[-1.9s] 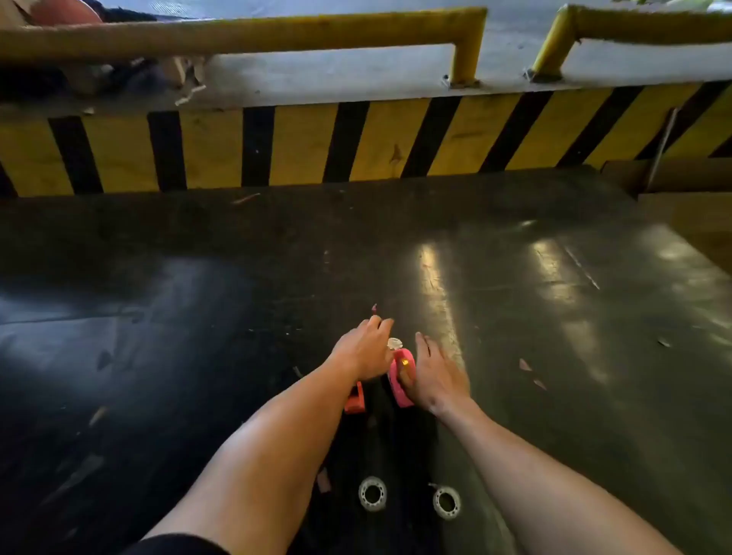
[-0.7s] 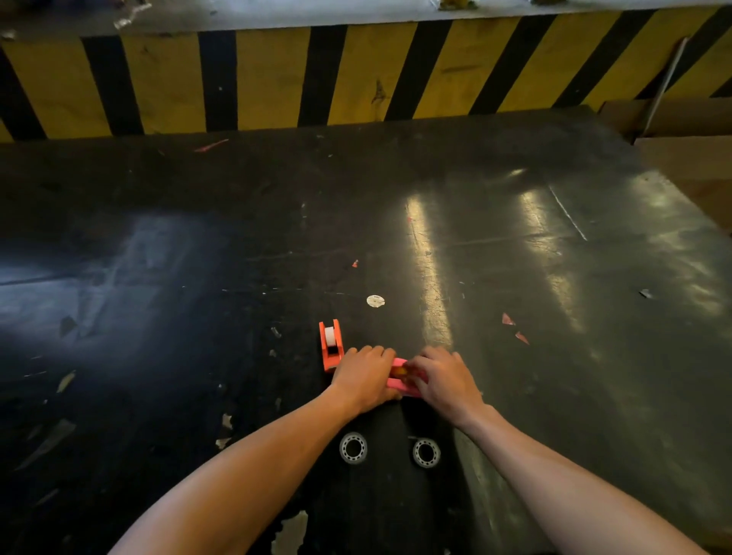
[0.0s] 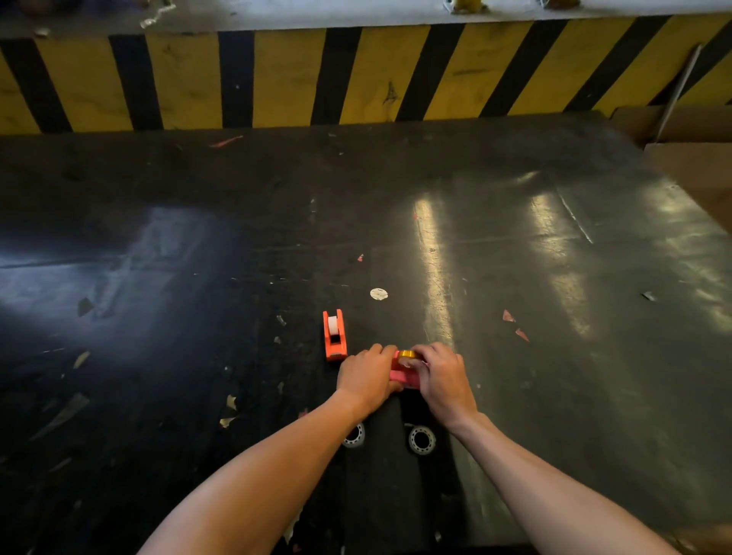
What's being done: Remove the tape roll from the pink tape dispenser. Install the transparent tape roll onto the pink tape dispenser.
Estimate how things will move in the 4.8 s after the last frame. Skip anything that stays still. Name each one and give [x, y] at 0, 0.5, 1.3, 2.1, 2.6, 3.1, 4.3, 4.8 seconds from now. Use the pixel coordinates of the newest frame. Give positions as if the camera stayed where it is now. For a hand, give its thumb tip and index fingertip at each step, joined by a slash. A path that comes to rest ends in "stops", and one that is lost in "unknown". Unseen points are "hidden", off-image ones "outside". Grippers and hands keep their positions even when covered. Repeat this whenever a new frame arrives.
yellow tape roll: [408, 358] [424, 362] [463, 418] stops
transparent tape roll: [421, 439] [421, 439] [421, 439] [399, 418] [380, 402] [382, 414] [402, 366] [394, 373]
small clear tape spool: [407, 362] [421, 361] [362, 395] [359, 408] [373, 397] [381, 413] [400, 367] hidden
left hand: [403, 380]/[394, 348] [414, 376]/[415, 341] [364, 401]/[359, 389] [358, 410]/[356, 396] [375, 407]/[369, 392] [373, 414]/[377, 393] [387, 387]/[384, 349] [384, 392]/[382, 351]
right hand: [412, 359]/[410, 354] [425, 358]/[423, 358] [468, 426]/[467, 422] [395, 429]/[393, 403] [382, 414]/[376, 387] [386, 415]/[375, 404] [400, 367]/[407, 364] [394, 380]/[400, 375]

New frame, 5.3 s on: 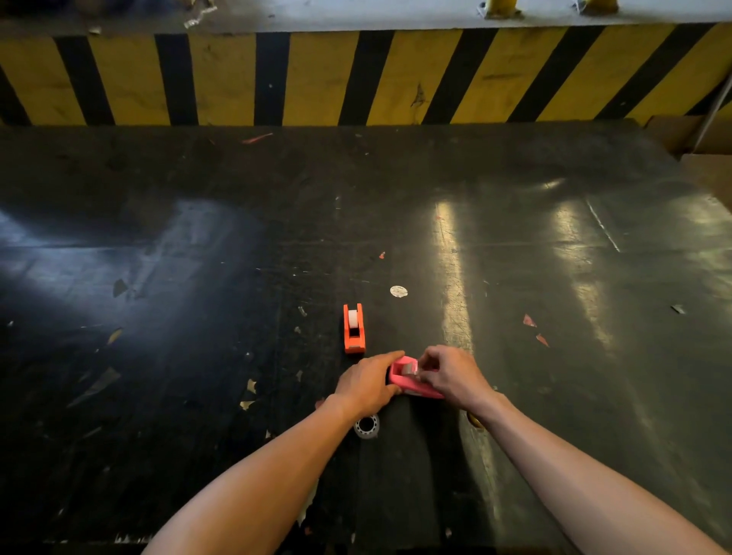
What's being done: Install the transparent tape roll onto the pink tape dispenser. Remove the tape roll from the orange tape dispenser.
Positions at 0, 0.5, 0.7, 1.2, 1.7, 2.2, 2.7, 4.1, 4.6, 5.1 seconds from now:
pink tape dispenser: [415, 379] [419, 382] [411, 380] [420, 381] [420, 381] [420, 381] [417, 375] [433, 316] stops
orange tape dispenser: [355, 330] [355, 330] [355, 330] [355, 330] [355, 330] [355, 330] [355, 330] [353, 333] [367, 369] [389, 391]
orange dispenser side piece: [347, 330] [347, 330] [347, 330] [347, 330] [347, 330] [347, 330] [347, 330] [343, 330] [341, 363] [304, 385]
transparent tape roll: [409, 371] [408, 370] [409, 371] [413, 372] [413, 372] [413, 372] [413, 367] [435, 308] stops
white tape roll: [353, 319] [353, 319] [353, 319] [353, 319] [353, 319] [353, 319] [353, 319] [351, 322] [362, 353] [383, 376]
left hand: [401, 387]/[400, 347] [410, 380]/[415, 365] [409, 378]/[417, 366] [418, 379]/[417, 366] [416, 378]/[415, 368] [415, 379]/[416, 362] [389, 387]/[383, 357] [344, 336]/[347, 324] [345, 361]/[341, 355] [318, 393]/[309, 381]
right hand: [419, 374]/[418, 369] [410, 361]/[417, 365] [409, 364]/[416, 370] [457, 378]/[460, 388] [449, 385]/[449, 391] [437, 406]/[431, 363] [425, 400]/[433, 372] [356, 324]/[354, 320] [370, 359]/[371, 347] [391, 381]/[391, 370]

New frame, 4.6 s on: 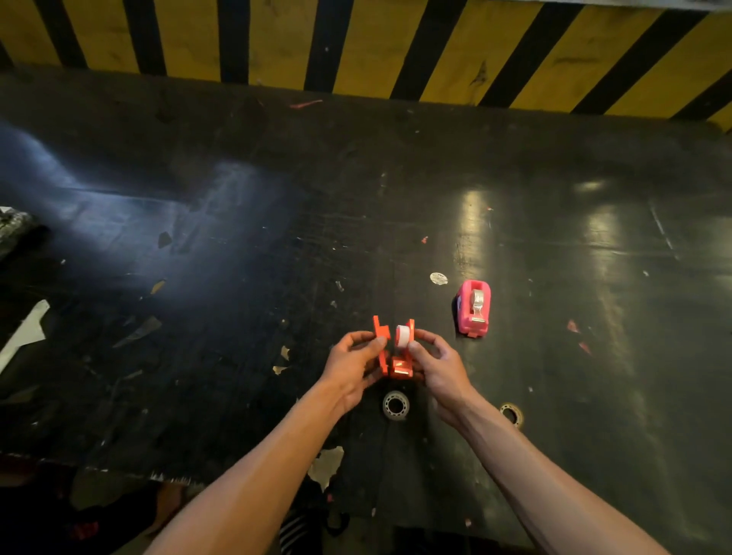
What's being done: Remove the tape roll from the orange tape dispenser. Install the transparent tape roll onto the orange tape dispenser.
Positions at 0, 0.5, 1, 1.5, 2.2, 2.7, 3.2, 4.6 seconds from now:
orange tape dispenser: [405, 352] [425, 380] [418, 399] [436, 400] [463, 405] [444, 394] [439, 383] [431, 400]
orange dispenser side piece: [381, 343] [340, 360] [335, 373] stops
transparent tape roll: [396, 405] [396, 405] [396, 405] [396, 405] [404, 396] [395, 363] [393, 352] [428, 379]
white tape roll: [403, 336] [424, 365] [415, 389] [362, 433] stops
left hand: [382, 342]/[378, 335] [350, 369]/[342, 356] [409, 373]/[413, 364] [363, 433]/[376, 403] [415, 405]/[421, 386] [405, 370]/[402, 356] [401, 346]/[399, 344] [369, 429]/[372, 400]
right hand: [409, 343]/[410, 332] [428, 368]/[428, 357] [421, 386]/[419, 371] [440, 388]/[441, 375] [468, 396]/[468, 382] [448, 382]/[449, 370] [442, 371]/[442, 358] [436, 393]/[434, 378]

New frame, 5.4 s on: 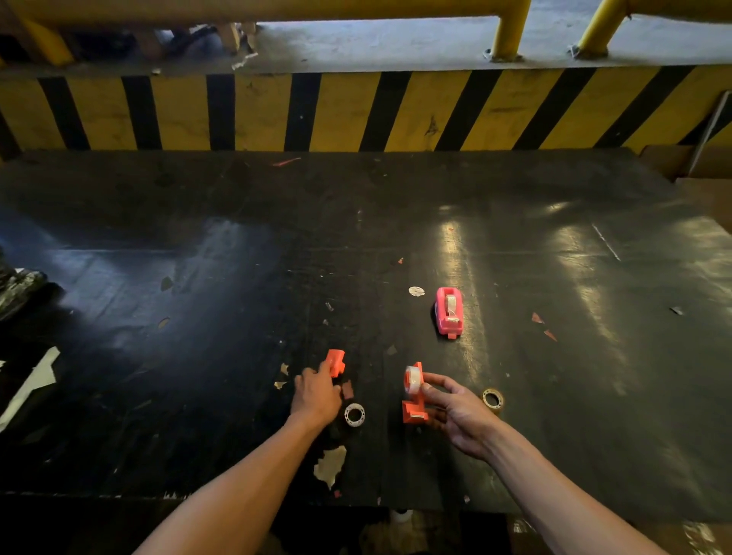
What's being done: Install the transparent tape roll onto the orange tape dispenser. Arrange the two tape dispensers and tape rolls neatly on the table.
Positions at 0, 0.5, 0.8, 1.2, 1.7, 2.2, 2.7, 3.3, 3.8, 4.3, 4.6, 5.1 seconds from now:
orange tape dispenser: [415, 395] [416, 391] [412, 390] [413, 393] [411, 410] [404, 421] [408, 421] [414, 419] [409, 422] [409, 369] [406, 314] [403, 313]
orange dispenser side piece: [332, 367] [397, 385] [397, 385] [402, 388] [404, 412] [398, 428] [403, 428] [410, 427] [406, 431] [401, 371] [399, 313] [397, 314]
transparent tape roll: [413, 380] [417, 377] [413, 376] [415, 377] [403, 400] [397, 417] [402, 415] [404, 417] [401, 418] [412, 363] [410, 310] [404, 307]
left hand: [338, 386]/[327, 357] [399, 396]/[393, 352] [400, 401]/[391, 355] [399, 392]/[394, 355] [407, 421]/[408, 383] [411, 425]/[403, 410] [410, 430]/[402, 408] [409, 432]/[402, 406] [402, 423]/[396, 386] [333, 391]/[321, 365] [333, 391]/[323, 366] [345, 401]/[335, 373]
right hand: [420, 389]/[417, 379] [420, 386]/[419, 372] [417, 386]/[416, 372] [420, 383]/[415, 370] [416, 392]/[412, 393] [401, 402]/[415, 411] [417, 401]/[421, 407] [443, 410]/[443, 417] [431, 437]/[422, 387] [402, 384]/[416, 378] [396, 325]/[415, 322] [410, 336]/[428, 328]

